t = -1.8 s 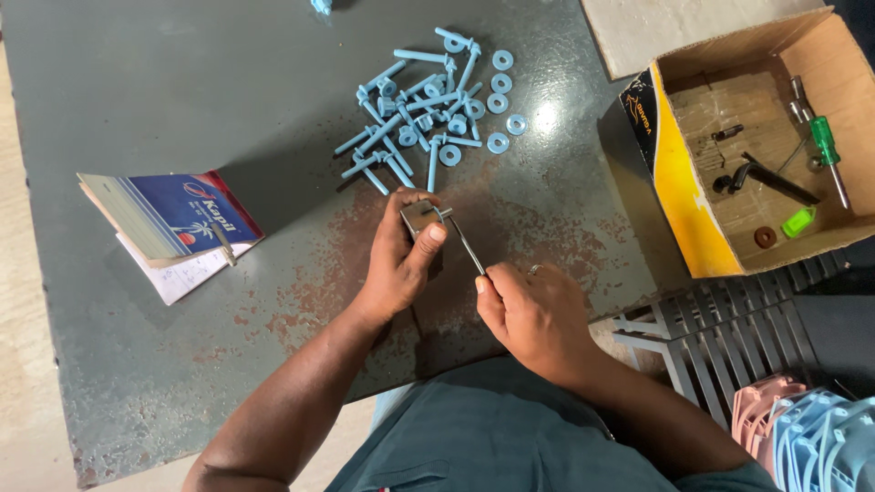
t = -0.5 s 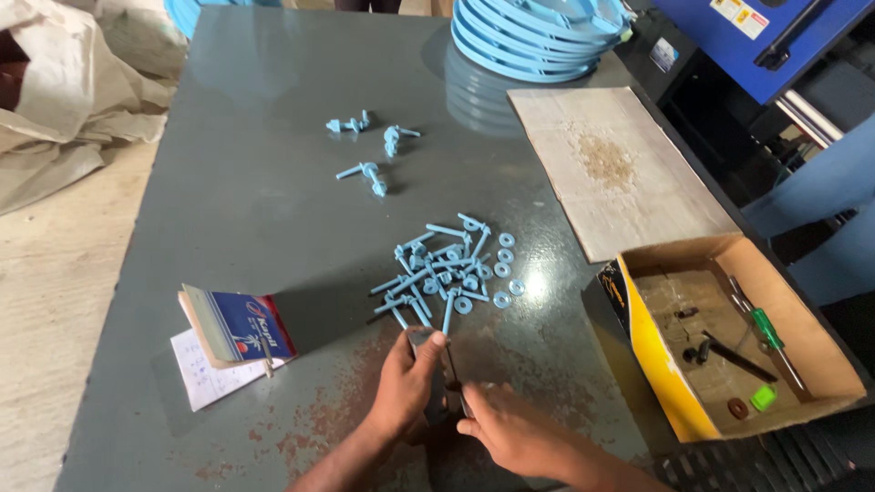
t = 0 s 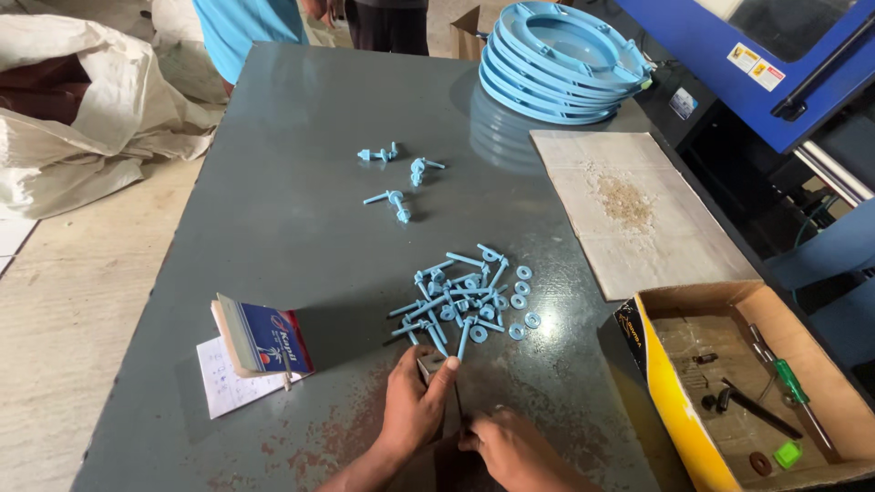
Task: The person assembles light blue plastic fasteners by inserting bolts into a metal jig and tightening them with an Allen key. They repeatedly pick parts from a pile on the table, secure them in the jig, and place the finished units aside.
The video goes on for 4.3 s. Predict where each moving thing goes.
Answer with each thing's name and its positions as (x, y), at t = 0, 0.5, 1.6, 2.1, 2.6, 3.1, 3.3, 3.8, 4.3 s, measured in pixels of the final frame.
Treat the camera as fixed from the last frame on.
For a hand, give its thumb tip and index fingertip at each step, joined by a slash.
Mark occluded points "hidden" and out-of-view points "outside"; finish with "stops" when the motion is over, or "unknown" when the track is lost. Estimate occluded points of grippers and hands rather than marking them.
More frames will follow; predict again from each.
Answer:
metal jig block with holes: (431, 376) (427, 381) (464, 408) (461, 407) (436, 383) (452, 369) (465, 401) (471, 394) (493, 412)
Allen key: (458, 400) (449, 412) (492, 371) (491, 362) (470, 394) (486, 411) (495, 416) (523, 381) hidden
left hand: (454, 362)/(437, 362) (447, 364)/(432, 363) (490, 402)/(474, 408) (479, 386)/(475, 388) (429, 346)/(439, 360) (470, 350)/(467, 359) (480, 368)/(470, 370) (489, 353)/(480, 375) (516, 375)/(504, 386)
right hand: (474, 440)/(476, 434) (464, 446)/(461, 444) (488, 335)/(505, 342) (491, 321)/(500, 328) (481, 436)/(486, 429) (499, 455)/(509, 460) (501, 433)/(506, 428) (550, 389)/(549, 385) (534, 363)/(533, 356)

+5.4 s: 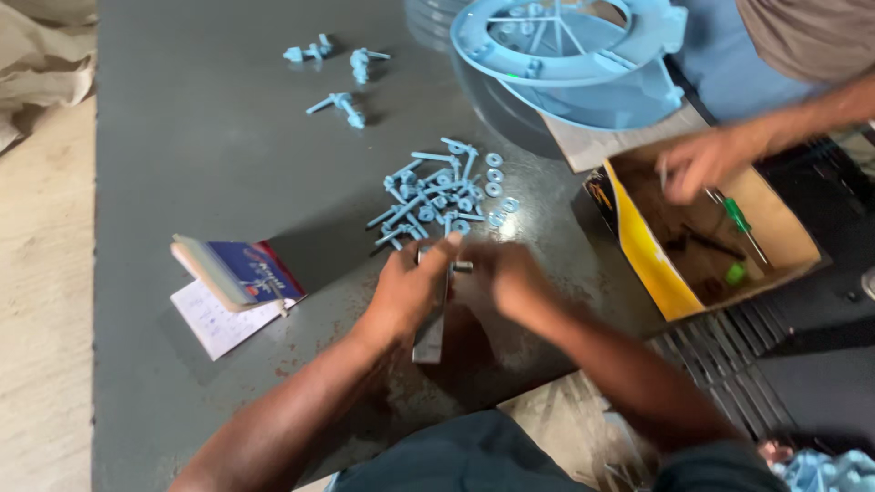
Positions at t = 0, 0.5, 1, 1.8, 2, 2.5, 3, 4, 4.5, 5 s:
metal jig block with holes: (432, 317) (423, 314) (430, 303) (426, 305) (426, 280) (443, 353) (431, 342) (406, 315) (398, 336) (439, 316)
Allen key: hidden hidden (457, 300) (468, 307) (463, 308) (497, 287) (471, 280) (447, 310) (463, 318) (445, 302)
left hand: (450, 239)/(452, 252) (444, 244)/(442, 257) (448, 245)/(445, 257) (440, 258)/(433, 269) (447, 263)/(435, 266) (471, 305)/(458, 311) (455, 274)/(450, 282) (421, 247)/(422, 261) (403, 268)/(403, 277) (456, 305)/(441, 302)
right hand: (459, 265)/(460, 260) (450, 291)/(456, 286) (453, 339)/(466, 332) (473, 347)/(482, 342) (458, 356)/(469, 341) (503, 263)/(495, 251) (475, 274)/(475, 266) (468, 357)/(465, 348) (487, 285)/(482, 284) (462, 320)/(464, 328)

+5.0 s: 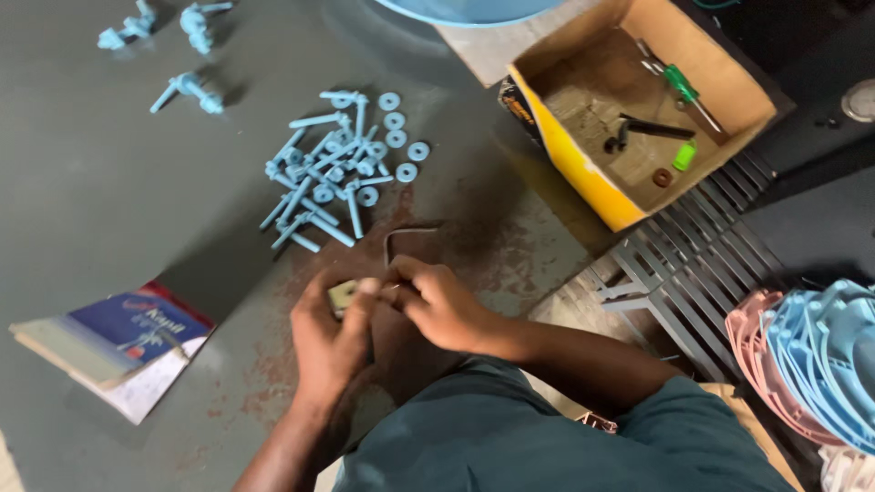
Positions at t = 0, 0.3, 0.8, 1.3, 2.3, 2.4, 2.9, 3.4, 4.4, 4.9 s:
metal jig block with holes: (346, 303) (352, 319) (393, 322) (334, 335) (264, 336) stops
light blue L-shaped plastic bolt: hidden hidden hidden hidden hidden hidden (203, 238) (176, 266) (219, 248) (251, 259)
light blue plastic nut: hidden (333, 278) (383, 283) (358, 265) hidden hidden (378, 205) (378, 205) (378, 205) (355, 196)
light blue plastic washer: hidden hidden hidden hidden hidden hidden (330, 209) (337, 211) (266, 226) hidden
left hand: (366, 282)/(355, 280) (315, 260)/(333, 269) (354, 262)/(371, 266) (315, 273)/(310, 288) (311, 205)/(306, 199) (297, 209)/(288, 193) (230, 222)/(217, 229) (240, 224)/(226, 231) (255, 215)/(266, 223) (300, 225)/(288, 226)
right hand: (386, 291)/(393, 296) (530, 171)/(531, 163) (414, 278)/(405, 246) (364, 270)/(359, 256) (349, 216)/(347, 207) (349, 226)/(353, 213) (341, 199)/(327, 173) (343, 215)/(324, 198) (345, 218)/(325, 191) (360, 213)/(347, 189)

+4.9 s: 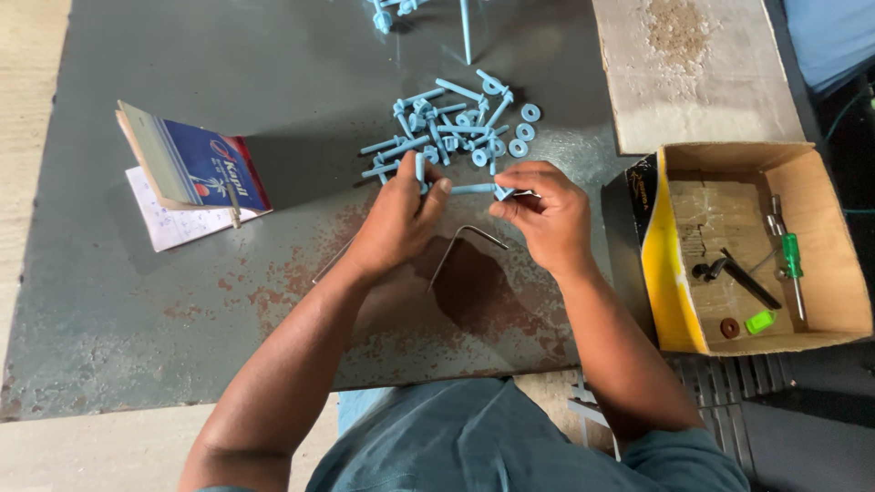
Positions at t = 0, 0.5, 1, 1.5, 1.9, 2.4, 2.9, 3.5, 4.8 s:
Allen key: (451, 246) (451, 246) (451, 246) (451, 246) (489, 248) (477, 226) stops
light blue L-shaped plastic bolt: (440, 187) (440, 186) (445, 191) (439, 183) (448, 189) outside stops
light blue plastic nut: (503, 189) (496, 184) (499, 195) (485, 187) (481, 191) (423, 4) stops
light blue plastic nut: hidden hidden hidden hidden hidden hidden (506, 176) (541, 160) (534, 178)
light blue plastic washer: hidden hidden hidden (440, 182) (425, 95) outside stops
left hand: (446, 183)/(432, 177) (456, 186)/(435, 178) (453, 188)/(434, 179) (441, 183)/(430, 180) (438, 195)/(430, 185) (358, 145)/(351, 120) (397, 170)/(389, 148) (391, 153)/(368, 133) (376, 153)/(360, 136)
right hand: (495, 205)/(502, 179) (505, 188)/(508, 180) (507, 210)/(502, 200) (516, 230)/(500, 229) (469, 190)/(463, 184) (484, 43)/(496, 44) (501, 184)/(507, 167) (539, 163)/(550, 143) (519, 185)/(535, 171)

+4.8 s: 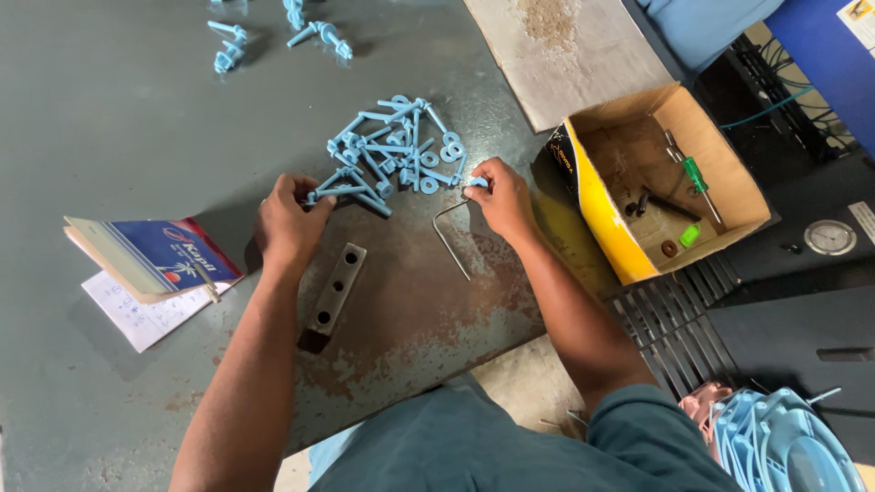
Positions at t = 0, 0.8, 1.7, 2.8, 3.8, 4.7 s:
metal jig block with holes: (336, 288) (356, 275) (339, 262) (349, 274) (353, 295) (371, 306)
light blue plastic nut: hidden hidden hidden (493, 219) (406, 264) (383, 268)
light blue plastic nut: (477, 182) hidden hidden hidden (467, 211) (467, 211)
left hand: (331, 200)/(310, 189) (374, 284)/(338, 256) (369, 276)/(341, 250) (333, 225)/(361, 237) (347, 238)/(372, 254) (376, 249)/(383, 258)
right hand: (466, 192)/(477, 175) (455, 263)/(471, 249) (488, 155)/(486, 136) (500, 234)/(501, 208) (415, 276)/(414, 251) (388, 274)/(394, 259)

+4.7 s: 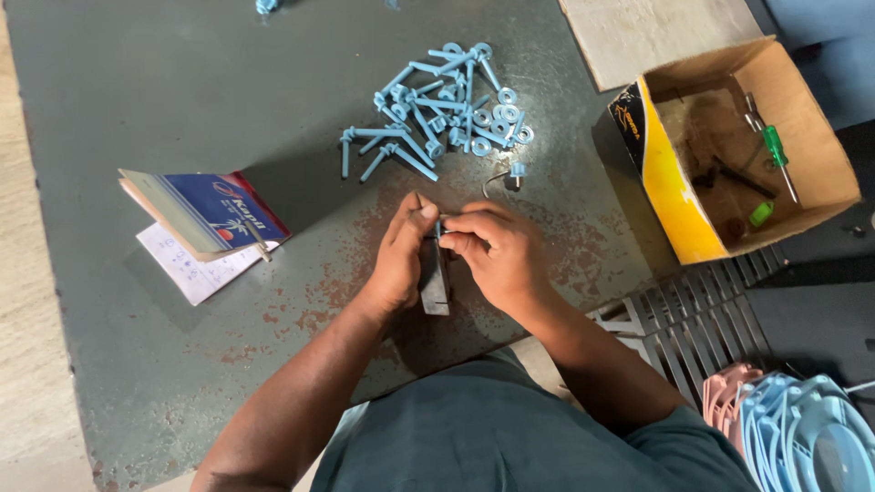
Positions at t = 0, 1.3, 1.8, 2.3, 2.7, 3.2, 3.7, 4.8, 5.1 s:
metal jig block with holes: (433, 273) (413, 248) (407, 245) (417, 225) (489, 136) (500, 150) (498, 168) (508, 166) (509, 186)
Allen key: (488, 184) hidden (473, 146) (512, 181) (601, 178) (584, 171) (552, 161) (536, 169) (536, 182)
light blue plastic nut: (439, 230) hidden (408, 203) hidden hidden hidden hidden hidden hidden
left hand: (429, 208)/(435, 217) (420, 195)/(414, 197) (403, 183)/(408, 192) (415, 165)/(419, 176) (508, 75)/(501, 97) (508, 70)/(512, 95) (481, 56)/(492, 92) (529, 78)/(525, 105) (524, 99)/(520, 132)
right hand: (443, 236)/(451, 220) (478, 165)/(464, 164) (499, 151)/(483, 126) (555, 193)/(556, 208) (635, 203)/(612, 212) (611, 207)/(619, 218) (566, 194)/(581, 203) (529, 220)/(539, 195) (534, 240)/(545, 230)

